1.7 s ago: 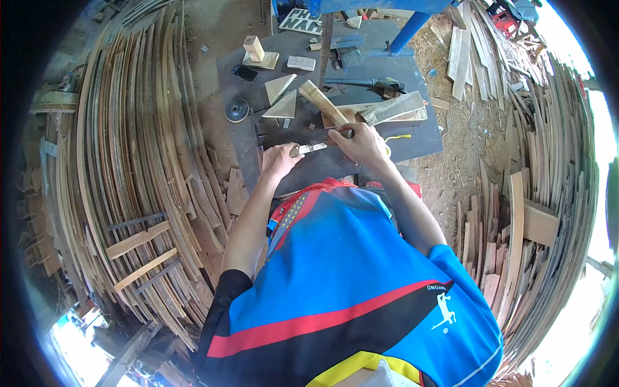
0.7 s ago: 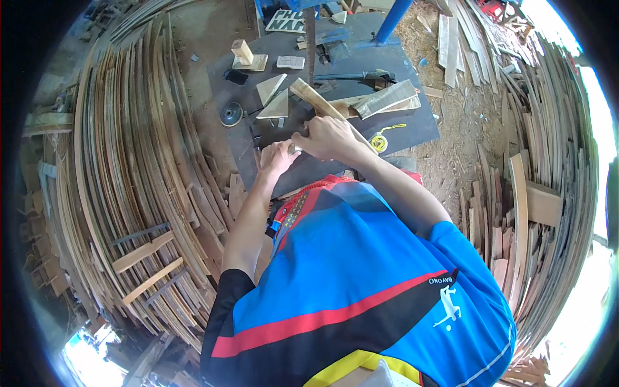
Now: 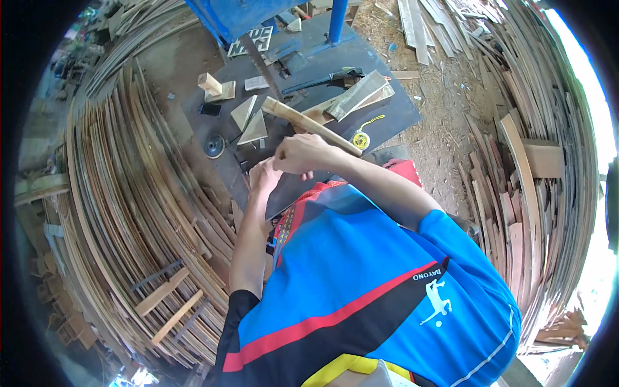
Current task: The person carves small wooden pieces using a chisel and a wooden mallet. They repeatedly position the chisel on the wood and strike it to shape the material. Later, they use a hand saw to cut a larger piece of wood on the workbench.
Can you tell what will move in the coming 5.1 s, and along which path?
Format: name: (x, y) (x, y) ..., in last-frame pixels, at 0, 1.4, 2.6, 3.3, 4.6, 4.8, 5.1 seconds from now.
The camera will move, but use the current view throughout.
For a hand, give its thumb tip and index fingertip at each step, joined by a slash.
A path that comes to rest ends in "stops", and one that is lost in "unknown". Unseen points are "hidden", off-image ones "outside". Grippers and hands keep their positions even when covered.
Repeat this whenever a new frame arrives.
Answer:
flat carved wooden piece: hidden (287, 165) (196, 221) (194, 252) (266, 197) (274, 190) (281, 182)
long wooden mallet stick: (309, 126) (309, 126) (309, 126) (296, 122) (269, 125) stops
narrow hand saw with dark handle: (327, 80) (330, 85) (345, 129) (321, 153) (321, 108) (308, 122) (370, 116)
chisel with thick brown handle: hidden (321, 108) (321, 108) (321, 108) (305, 127) (303, 129) (286, 140)
left hand: (285, 165)/(280, 160) (291, 171)/(281, 169) (186, 210)/(182, 201) (185, 254)/(182, 235) (260, 201)/(253, 202) (268, 192)/(261, 193) (276, 183)/(268, 184)
right hand: (276, 162)/(286, 166) (340, 81)/(334, 75) (364, 139)/(371, 137) (339, 157)/(346, 147) (326, 125)/(339, 111) (310, 150)/(312, 145) (359, 120)/(360, 121)

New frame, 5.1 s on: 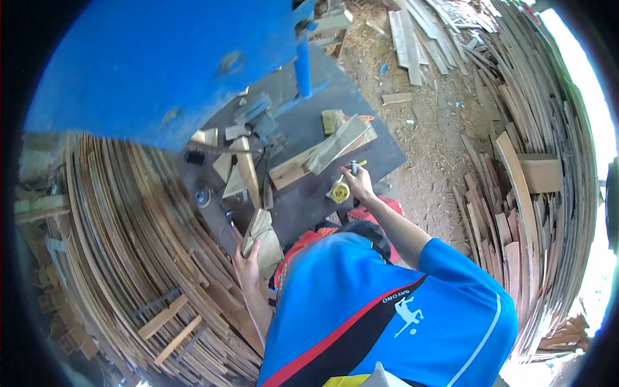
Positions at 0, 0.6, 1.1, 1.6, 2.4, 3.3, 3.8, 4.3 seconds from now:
flat carved wooden piece: (262, 238) (265, 237) (276, 189) (304, 169) (309, 166) (307, 166) (314, 164) (301, 165)
narrow hand saw with dark handle: (352, 166) (325, 128) (344, 152) (329, 165) (323, 171) (317, 168) (322, 168) (336, 177)
wooden plank with drawn letters: (309, 163) (321, 155) (332, 149) stops
left hand: (257, 241)/(251, 238) (261, 238)/(254, 236) (278, 199)/(265, 194) (306, 168)/(296, 161) (301, 162)/(283, 150) (295, 157)/(281, 153) (303, 153)/(290, 146) (307, 178)/(307, 174)
right hand: (342, 168)/(344, 167) (316, 141)/(317, 149) (351, 165)/(350, 171) (345, 185)/(348, 180) (339, 190)/(341, 183) (330, 184)/(335, 185) (331, 182)/(337, 185) (354, 198)/(356, 212)

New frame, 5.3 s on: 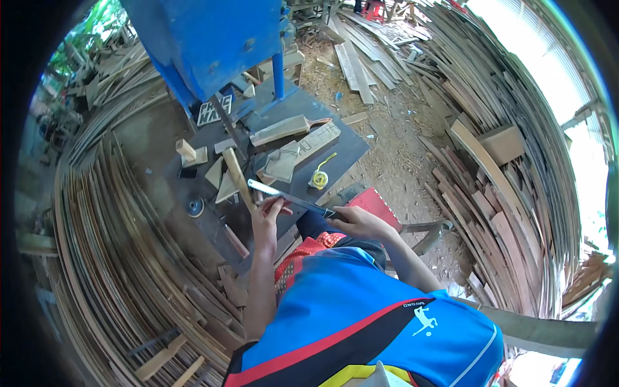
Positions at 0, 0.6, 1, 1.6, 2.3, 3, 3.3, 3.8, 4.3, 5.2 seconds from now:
flat carved wooden piece: (281, 162) (281, 162) (281, 162) (281, 162) (287, 158) (288, 149) (287, 161) (283, 159) (282, 161) (300, 144)
narrow hand saw with dark handle: (300, 202) (274, 181) (281, 191) (295, 198) (312, 141) (294, 152) (294, 156) (285, 156) (288, 156) (310, 144)
left hand: (280, 199)/(284, 197) (252, 181)/(258, 185) (261, 189)/(266, 192) (276, 206)/(283, 206) (305, 172)/(271, 153) (291, 157)/(264, 149) (269, 161)/(261, 164) (264, 160)/(256, 168) (263, 161)/(255, 171) (284, 143)/(274, 150)
right hand: (329, 221)/(332, 219) (302, 185)/(306, 186) (308, 201)/(313, 202) (321, 216)/(325, 215) (327, 151)/(331, 152) (315, 158)/(319, 156) (314, 161)/(316, 160) (305, 161)/(304, 159) (314, 164)/(312, 161) (331, 153)/(333, 150)

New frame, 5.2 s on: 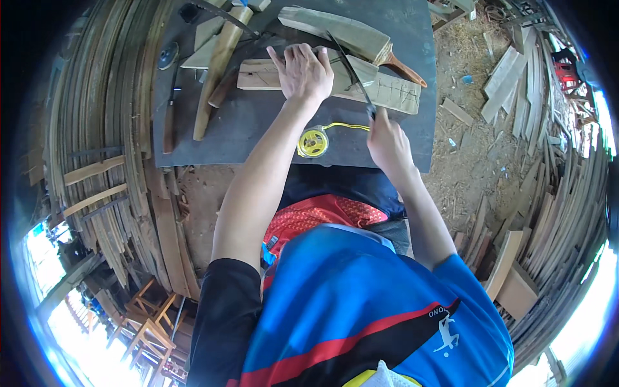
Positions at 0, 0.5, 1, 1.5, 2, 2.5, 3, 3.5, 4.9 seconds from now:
flat carved wooden piece: (341, 71) (355, 81) (353, 78) (349, 84) (357, 84) (353, 80) (346, 80) (347, 73) (332, 71)
narrow hand saw with dark handle: (358, 82) (375, 100) (364, 84) (369, 98) (378, 106) (370, 98) (370, 104) (365, 88) (359, 77)
left hand: (323, 49)/(304, 49) (336, 52)/(315, 46) (336, 50)/(317, 46) (339, 52)/(318, 47) (346, 51)/(328, 47) (344, 51)/(326, 48) (332, 47)/(325, 53) (329, 37)/(317, 52) (318, 28)/(308, 45)
right hand: (373, 122)/(380, 121) (381, 140)/(388, 142) (368, 118)/(375, 116) (370, 127)/(377, 130) (376, 135)/(383, 138) (371, 129)/(379, 132) (378, 142)/(385, 148) (381, 134)/(385, 130) (368, 113)/(376, 111)

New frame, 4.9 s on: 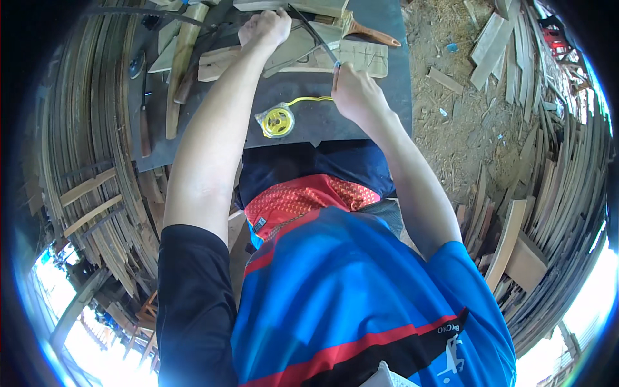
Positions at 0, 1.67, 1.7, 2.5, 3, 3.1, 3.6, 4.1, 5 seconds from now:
flat carved wooden piece: (298, 46) (291, 53) (298, 51) (306, 50) (305, 53) (307, 51) (314, 56) (294, 56) (297, 45)
narrow hand saw with dark handle: (324, 46) (320, 71) (328, 75) (329, 67) (325, 55) (331, 66) (333, 66) (327, 62) (326, 56)
left hand: (277, 7)/(271, 26) (279, 5)/(261, 25) (281, 5)/(262, 25) (294, 5)/(272, 24) (285, 6)/(276, 28) (289, 4)/(275, 25) (304, 9)/(284, 28) (287, 4)/(270, 25) (277, 0)/(264, 22)
right hand: (338, 82)/(347, 80) (332, 103)/(340, 102) (336, 110)/(344, 110) (330, 98)/(341, 98) (327, 81)/(338, 86) (334, 97)/(344, 103) (335, 92)/(343, 102) (327, 81)/(336, 87) (334, 90)/(342, 88)

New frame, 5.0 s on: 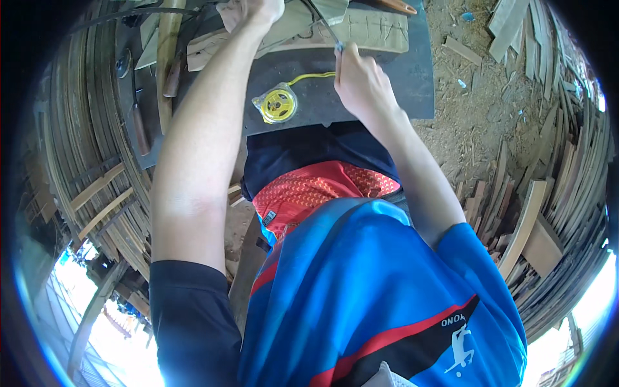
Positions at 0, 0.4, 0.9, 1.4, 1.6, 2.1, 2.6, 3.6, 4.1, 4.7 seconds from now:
flat carved wooden piece: (295, 19) (295, 17) (300, 16) (308, 20) (318, 21) (312, 18) (312, 21) (303, 21) (305, 21) (298, 22)
narrow hand saw with dark handle: (329, 29) (344, 48) (338, 39) (335, 31) (338, 36) (338, 33) (334, 30) hidden hidden (331, 38)
left hand: outside outside outside/(266, 4) outside/(276, 1) outside/(285, 1) outside outside/(279, 2) outside outside/(272, 3) (260, 9)/(255, 4)
right hand: (342, 68)/(351, 65) (364, 86)/(377, 88) (360, 84)/(369, 89) (344, 65)/(353, 59) (346, 65)/(356, 57) (341, 69)/(358, 58) (342, 78)/(360, 57) outside outside (337, 80)/(354, 76)

